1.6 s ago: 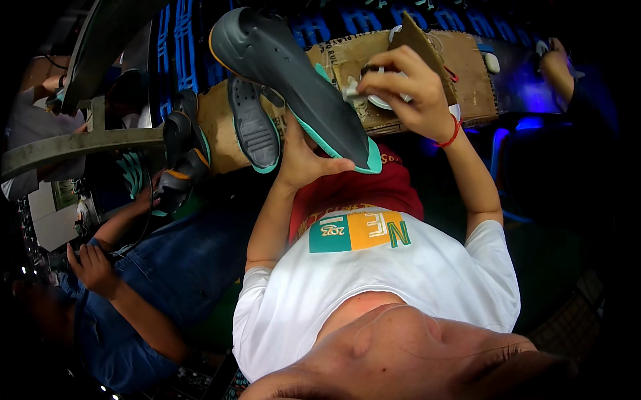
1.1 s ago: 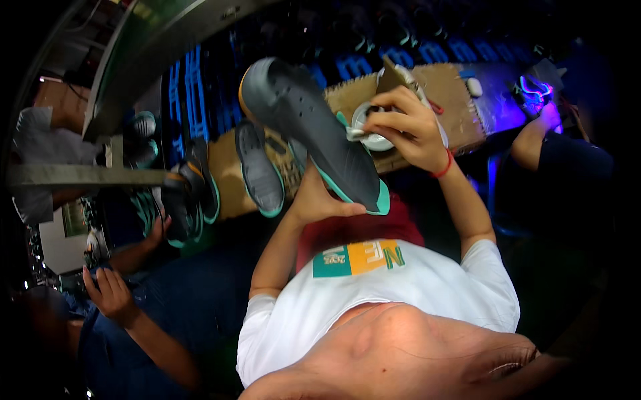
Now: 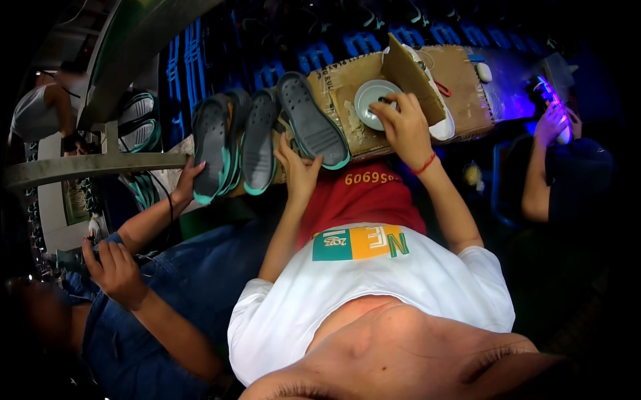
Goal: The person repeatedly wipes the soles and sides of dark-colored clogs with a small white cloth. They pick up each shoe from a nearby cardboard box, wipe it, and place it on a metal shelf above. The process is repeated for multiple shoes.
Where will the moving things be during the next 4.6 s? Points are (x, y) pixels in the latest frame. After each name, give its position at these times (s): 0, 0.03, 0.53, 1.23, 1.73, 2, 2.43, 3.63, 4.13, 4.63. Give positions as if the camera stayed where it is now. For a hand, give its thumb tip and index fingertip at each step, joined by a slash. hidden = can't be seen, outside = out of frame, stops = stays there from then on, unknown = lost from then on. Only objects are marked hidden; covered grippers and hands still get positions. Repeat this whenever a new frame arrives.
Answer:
small white cloth: hidden hidden hidden (356, 135) (358, 145) (346, 156) (333, 172) (407, 162) (365, 164) (368, 164)
dark gray clog with teal heel: (311, 120) (315, 118) (312, 130) (280, 126) (277, 169) (296, 180) (307, 178) hidden hidden hidden
dark gray clog with teal heel: (210, 148) (210, 148) (210, 148) (210, 148) (210, 148) (210, 148) (210, 148) (210, 148) (236, 140) (240, 131)
dark gray clog with teal heel: hidden hidden hidden hidden hidden hidden hidden (261, 117) (260, 130) (266, 109)
left hand: (320, 156)/(284, 135) (318, 156)/(283, 136) (277, 146)/(316, 130) (330, 172)/(320, 139) (341, 183)/(317, 119) (318, 144)/(291, 113) (321, 141)/(290, 117) (309, 146)/(276, 128) (230, 139)/(221, 136) (239, 128)/(229, 126)
right hand: (381, 114)/(376, 106) (381, 111)/(375, 104) (370, 106)/(368, 101) (365, 131)/(359, 122) (371, 138)/(366, 137) (361, 147)/(356, 145) (350, 164)/(343, 161) (425, 156)/(421, 153) (383, 156)/(377, 153) (384, 157)/(379, 154)

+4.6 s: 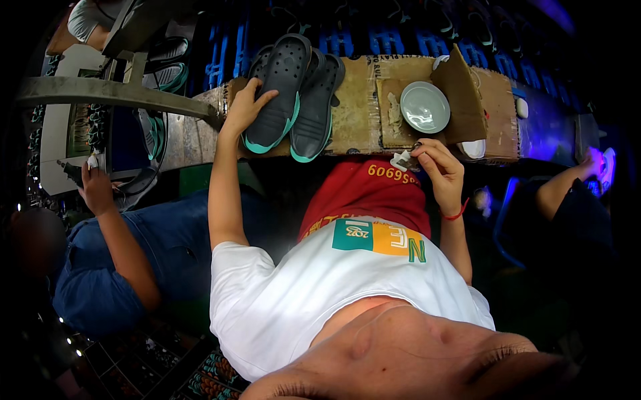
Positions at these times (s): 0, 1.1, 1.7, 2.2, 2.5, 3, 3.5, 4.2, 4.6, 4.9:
small white cloth: (402, 160) (404, 156) (405, 143) (406, 131) (406, 124) (386, 129) (389, 145) (390, 112) (393, 92) (514, 131)
dark gray clog with teal heel: (277, 93) (312, 98) (321, 100) (316, 98) (326, 103) (317, 106) (295, 149) (339, 93) (361, 97) (385, 9)
dark gray clog with teal heel: (309, 78) (334, 92) (329, 66) stops
left hand: (274, 91)/(263, 86) (311, 98)/(294, 98) (316, 129)/(300, 107) (305, 127)/(334, 101) (367, 164)/(360, 119) (364, 171)/(347, 95) (383, 165)/(370, 104) (375, 188)/(350, 99) (381, 199)/(370, 105) (459, 120)/(459, 69)
right hand: (419, 158)/(415, 153) (421, 152)/(416, 149) (420, 106)/(418, 98) (418, 107)/(416, 101) (418, 120)/(413, 114) (405, 136)/(400, 129) (406, 140)/(401, 137) (409, 115)/(406, 107) (413, 101)/(409, 93) (531, 143)/(528, 138)

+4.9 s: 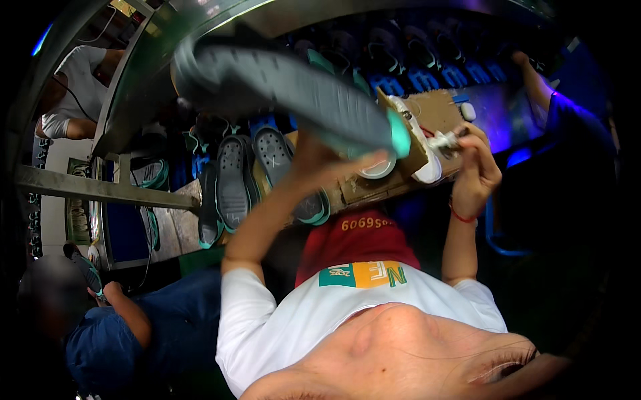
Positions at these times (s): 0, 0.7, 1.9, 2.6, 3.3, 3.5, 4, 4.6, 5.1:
small white cloth: (442, 143) (368, 182) (347, 186) (342, 196) (318, 221) (321, 227) (436, 170) (386, 192) (359, 195)
dark gray clog with teal heel: (284, 170) (286, 179) (268, 179) (263, 221) (288, 233) (291, 231) (270, 49) hidden hidden
left hand: (384, 161)/(370, 115) (291, 173)/(252, 152) (318, 220)/(301, 183) (329, 229)/(303, 176) (309, 200)/(280, 185) (316, 194)/(283, 175) (385, 41)/(355, 7) (292, 177)/(266, 153) (238, 209)/(216, 207)
right hand: (462, 145)/(457, 141) (381, 179)/(378, 173) (359, 177)/(354, 174) (355, 189)/(349, 185) (333, 212)/(327, 210) (337, 219)/(330, 217) (463, 171)/(452, 167) (403, 185)/(398, 183) (375, 187)/(369, 184)

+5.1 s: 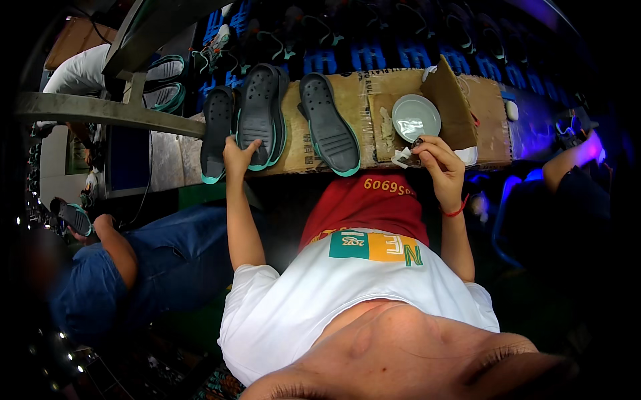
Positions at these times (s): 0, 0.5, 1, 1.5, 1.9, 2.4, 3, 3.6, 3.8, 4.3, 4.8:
small white cloth: (402, 157) (395, 156) (398, 151) (395, 145) (392, 141) (388, 134) (386, 150) (364, 164) (369, 168) (448, 160) (455, 167)
dark gray clog with teal heel: (257, 116) (261, 115) (320, 115) (321, 119) (317, 113) (315, 114) (316, 155) (333, 168) (337, 164) hidden outside
dark gray clog with teal heel: (278, 118) (283, 120) (346, 142) (320, 88) stops
left hand: (261, 141)/(235, 136) (260, 137)/(251, 132) (314, 142)/(297, 133) (300, 134)/(303, 123) (302, 145)/(321, 113) (354, 171)/(336, 104) (373, 177)/(342, 107) (362, 141)/(336, 117) (367, 141)/(336, 115) outside unknown
right hand: (420, 154)/(415, 149) (413, 153)/(407, 150) (412, 150)/(407, 146) (411, 117)/(410, 112) (408, 118)/(407, 113) (398, 134)/(395, 124) (403, 145)/(397, 141) (381, 162)/(376, 158) (387, 165)/(382, 161) (470, 161)/(463, 158) (474, 169)/(470, 165)

